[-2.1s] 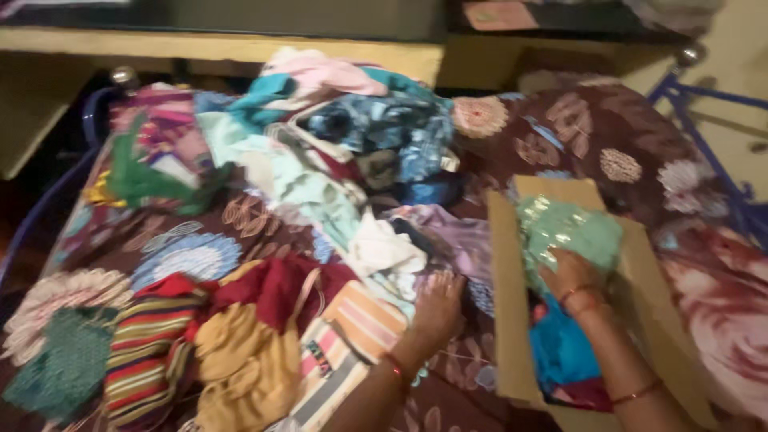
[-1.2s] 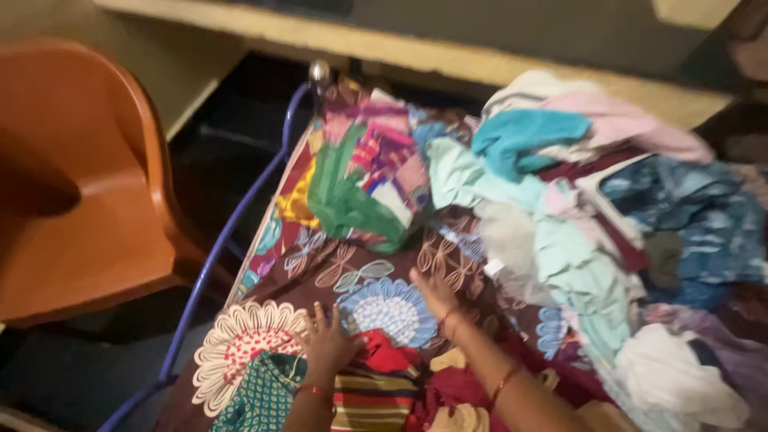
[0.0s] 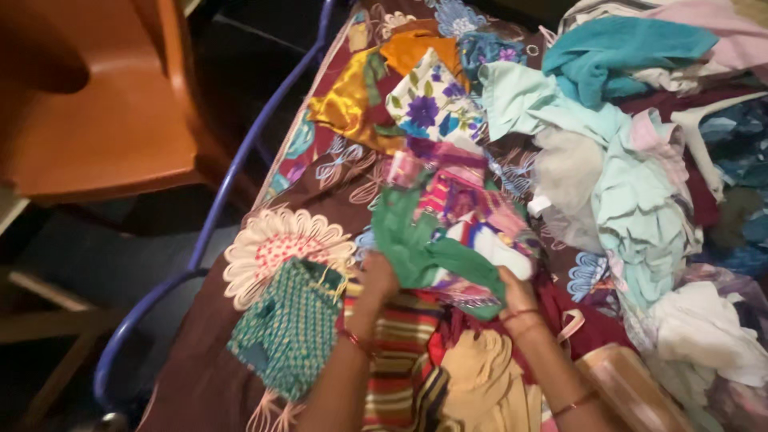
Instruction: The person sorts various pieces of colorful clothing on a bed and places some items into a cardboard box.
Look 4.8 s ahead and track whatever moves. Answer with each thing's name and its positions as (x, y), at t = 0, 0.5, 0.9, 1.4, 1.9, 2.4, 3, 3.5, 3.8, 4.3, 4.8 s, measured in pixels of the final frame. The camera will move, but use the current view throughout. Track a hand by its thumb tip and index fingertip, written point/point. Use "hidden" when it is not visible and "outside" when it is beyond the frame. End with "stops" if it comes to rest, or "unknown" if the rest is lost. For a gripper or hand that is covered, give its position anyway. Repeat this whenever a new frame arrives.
green and pink embroidered garment bundle: (446, 228) (360, 232) (270, 327) (266, 331) (229, 318) stops
white cloth with purple flowers: (432, 102) (432, 102) (432, 102) (432, 102) (432, 102) (432, 102) (432, 94) (491, 249) (505, 381) (496, 377) (487, 354)
orange cloth: (422, 52) (422, 52) (422, 52) (422, 52) (422, 52) (422, 52) (409, 49) (438, 189) (437, 241) (455, 248) (450, 228)
gold satin embroidered blouse: (350, 102) (350, 102) (350, 102) (350, 102) (350, 102) (350, 102) (356, 101) (411, 282) outside stops
small maroon cloth: hidden hidden hidden hidden (370, 109) (370, 109) (386, 99) (432, 237) (451, 356) stops
olive green patterned cloth: (376, 78) (376, 78) (376, 78) (376, 78) (376, 78) (376, 78) (366, 88) (406, 235) (409, 339) stops
left hand: (396, 252)/(392, 243) (300, 298)/(295, 288) (272, 401)/(228, 381) (304, 415)/(270, 382) (398, 257)/(370, 207) (411, 274)/(365, 221) (409, 266)/(363, 213) (393, 349)/(389, 320) (339, 373)/(354, 369) (430, 275)/(439, 243) (431, 254)/(421, 241)
right hand: (499, 267)/(494, 272) (409, 307)/(404, 278) outside/(366, 377) outside/(320, 412) (408, 251)/(429, 210) (386, 179)/(396, 122) (421, 134)/(401, 110) (493, 287)/(468, 261) outside/(456, 385) (475, 419)/(463, 369) (483, 370)/(474, 362)

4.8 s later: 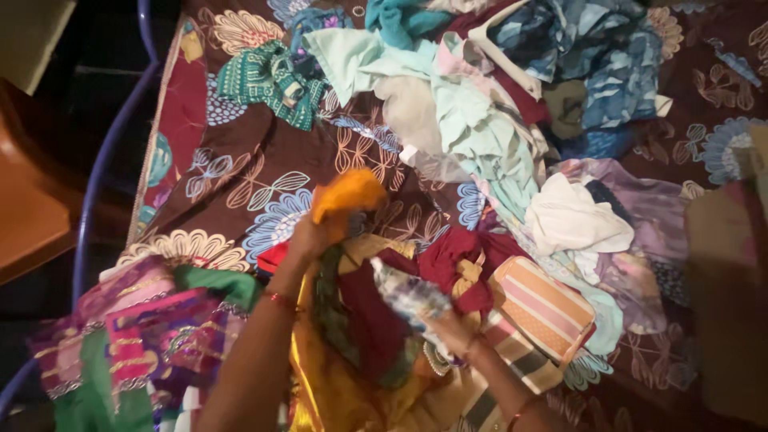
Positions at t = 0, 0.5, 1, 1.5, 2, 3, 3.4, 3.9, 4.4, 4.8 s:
white cloth with purple flowers: (412, 300) (456, 336) (520, 387) hidden hidden hidden hidden hidden hidden hidden
orange cloth: (348, 196) (459, 295) (525, 317) (472, 285) (571, 308) (545, 304) (538, 308) (534, 292) outside outside
small maroon cloth: (374, 314) (374, 314) (378, 291) (432, 268) (518, 323) (506, 393) (510, 401) (502, 398) outside outside
pale gold cloth: hidden (372, 307) (372, 307) (372, 307) (381, 284) (482, 370) (481, 367) (527, 409) hidden hidden
olive green patterned cloth: (336, 312) (336, 312) (336, 312) (336, 312) (336, 312) (336, 312) (366, 306) (462, 278) outside outside
left hand: (339, 225)/(328, 216) (482, 364)/(467, 299) (395, 334)/(384, 301) (439, 313)/(435, 281) (397, 324)/(396, 302) (456, 343)/(440, 325) (376, 308)/(344, 323) (463, 341)/(458, 314) outside outside
right hand: (421, 317)/(415, 312) (479, 304)/(460, 295) (545, 316)/(542, 299) (467, 284)/(463, 274) (543, 322)/(543, 306) (506, 335)/(507, 322) (510, 342)/(512, 325) (506, 329)/(507, 302) outside outside

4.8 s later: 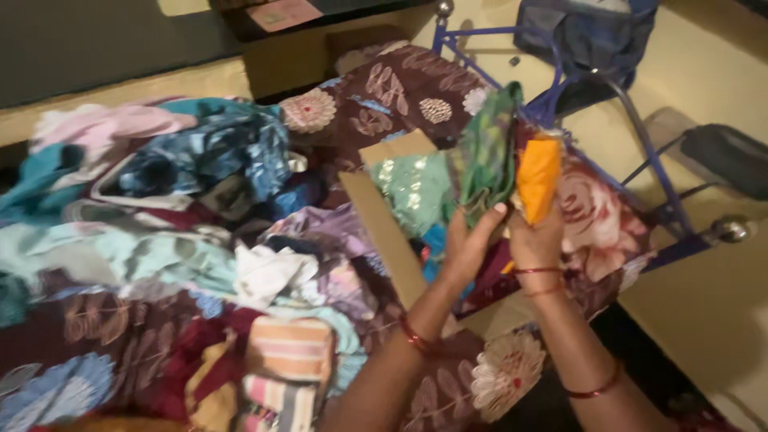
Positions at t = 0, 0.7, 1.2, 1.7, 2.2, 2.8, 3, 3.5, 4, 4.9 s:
white cloth with purple flowers: hidden (477, 237) (455, 258) (464, 249) (471, 247) (457, 256) stops
orange cloth: (539, 178) (479, 283) (461, 314) (466, 291) (446, 290) stops
gold satin embroidered blouse: outside outside outside outside outside outside outside outside (60, 427) (288, 400)
olive green patterned cloth: (484, 156) (474, 287) (468, 296) (461, 305) (454, 315) stops
left hand: (493, 208)/(488, 200) (463, 271)/(421, 239) (458, 305)/(450, 285) (455, 288)/(441, 262) (403, 297)/(388, 267) outside outside outside (98, 417)/(120, 400) (247, 324)/(263, 322)
right hand: (511, 207)/(524, 186) (463, 275)/(447, 236) (460, 302)/(441, 268) (469, 287)/(452, 254) (450, 295)/(436, 275) (239, 382)/(230, 366) outside outside (115, 395)/(88, 365) (320, 362)/(306, 331)

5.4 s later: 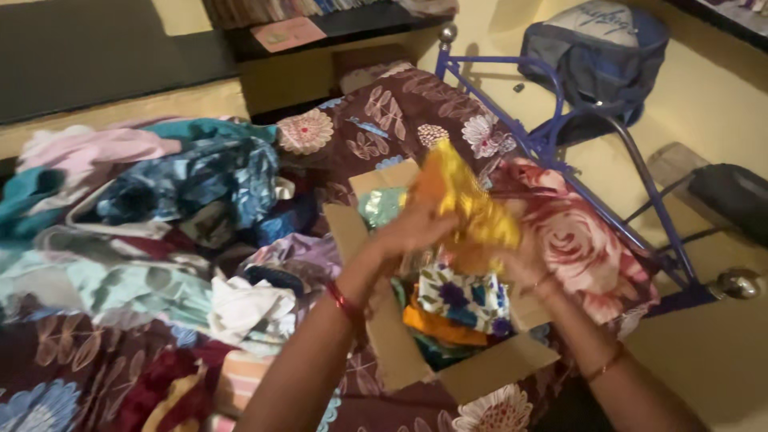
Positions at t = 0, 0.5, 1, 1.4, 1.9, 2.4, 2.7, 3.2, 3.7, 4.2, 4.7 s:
gold satin embroidered blouse: (462, 210) (449, 301) (444, 325) (452, 306) (482, 286) stops
white net cloth: (49, 291) (49, 291) (49, 291) (49, 291) (49, 291) (49, 291) (49, 291) (49, 291) (49, 291) (49, 291) (146, 315)
mint green garment: (108, 288) (108, 288) (108, 288) (108, 288) (108, 288) (108, 288) (108, 288) (151, 246) (250, 267) (155, 335) (155, 335)
turquoise towel: (30, 204) (30, 204) (30, 204) (30, 204) (30, 204) (30, 204) (30, 204) (30, 204) (160, 227) (90, 238) (237, 191)
light pink garment: (96, 148) (96, 148) (96, 148) (96, 148) (96, 148) (96, 148) (96, 148) (96, 148) (219, 165) (172, 180) (229, 150)
cream garment with dark stripe: (31, 145) (31, 145) (31, 145) (31, 145) (31, 145) (31, 145) (31, 145) (31, 145) (130, 184) (101, 200) (101, 200)
maroon garment with white trim: (138, 240) (138, 240) (138, 240) (138, 240) (138, 240) (138, 240) (138, 240) (124, 195) (265, 202) (104, 235) (104, 235)
left hand: (453, 215)/(455, 203) (454, 298)/(445, 265) (439, 315)/(437, 306) (446, 308)/(436, 278) (234, 356)/(191, 323) (77, 431)/(32, 404) (69, 419)/(26, 396) (98, 419)/(58, 397) (94, 384)/(48, 360) (168, 365)/(129, 343) (198, 324)/(168, 325)
right hand: (485, 248)/(486, 218) (467, 320)/(482, 280) (446, 355)/(451, 290) (462, 319)/(448, 293) (270, 324)/(249, 306) (91, 414)/(79, 365) (83, 324)/(62, 279) (175, 221)/(157, 218) (318, 245)/(308, 244) (124, 267)/(89, 223) (287, 179)/(283, 172)

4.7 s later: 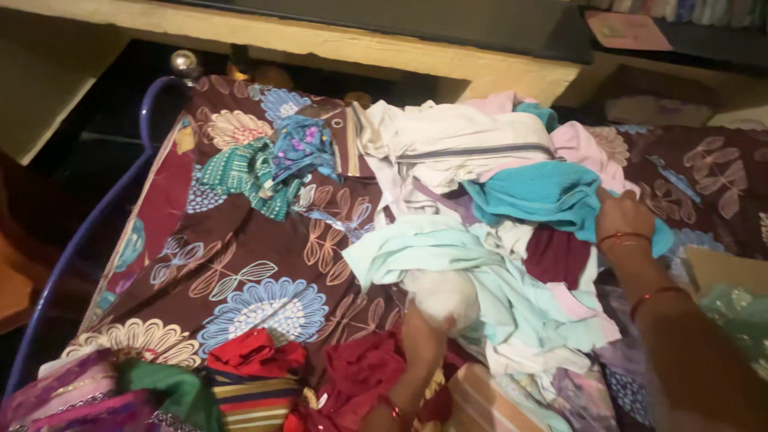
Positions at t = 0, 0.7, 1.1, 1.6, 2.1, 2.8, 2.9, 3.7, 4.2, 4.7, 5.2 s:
white net cloth: (440, 298) (386, 415) outside outside outside outside outside outside outside outside outside
turquoise towel: (552, 198) (525, 262) stops
light pink garment: (588, 154) (551, 194) stops
left hand: (452, 319)/(416, 299) outside/(321, 407) outside outside outside outside outside outside/(673, 413) outside/(654, 403) outside/(649, 407) (671, 418)/(681, 387)
right hand: (605, 208)/(598, 196) (471, 424)/(458, 328) outside/(525, 431) outside outside outside outside outside/(720, 423) outside/(726, 406) outside/(715, 413) outside

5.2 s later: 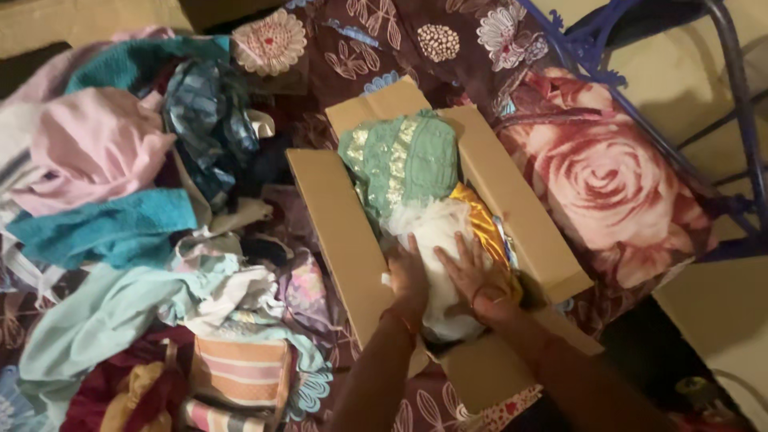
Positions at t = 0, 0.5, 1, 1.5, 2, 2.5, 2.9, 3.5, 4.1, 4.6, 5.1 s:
white net cloth: (438, 264) (432, 248) (459, 245) stops
blue cloth with purple flowers: outside outside outside outside outside outside outside (26, 370) (26, 370) outside outside
teal and white patterned cloth: outside outside outside outside outside outside outside outside outside (1, 374) (85, 403)
left hand: (409, 260)/(406, 232) (412, 296)/(397, 231) (293, 331)/(243, 276) (76, 416)/(11, 386) (51, 404)/(16, 381) (49, 404)/outside (48, 403)/outside (49, 394)/(13, 400) (60, 395)/(18, 400) (52, 361)/(40, 359) outside
right hand: (447, 316)/(438, 249) (449, 314)/(435, 232) (271, 313)/(256, 256) (92, 389)/(83, 340) (110, 374)/(93, 335) outside (19, 246)/(23, 246) outside outside (69, 380)/(72, 369) (144, 399)/(143, 379)

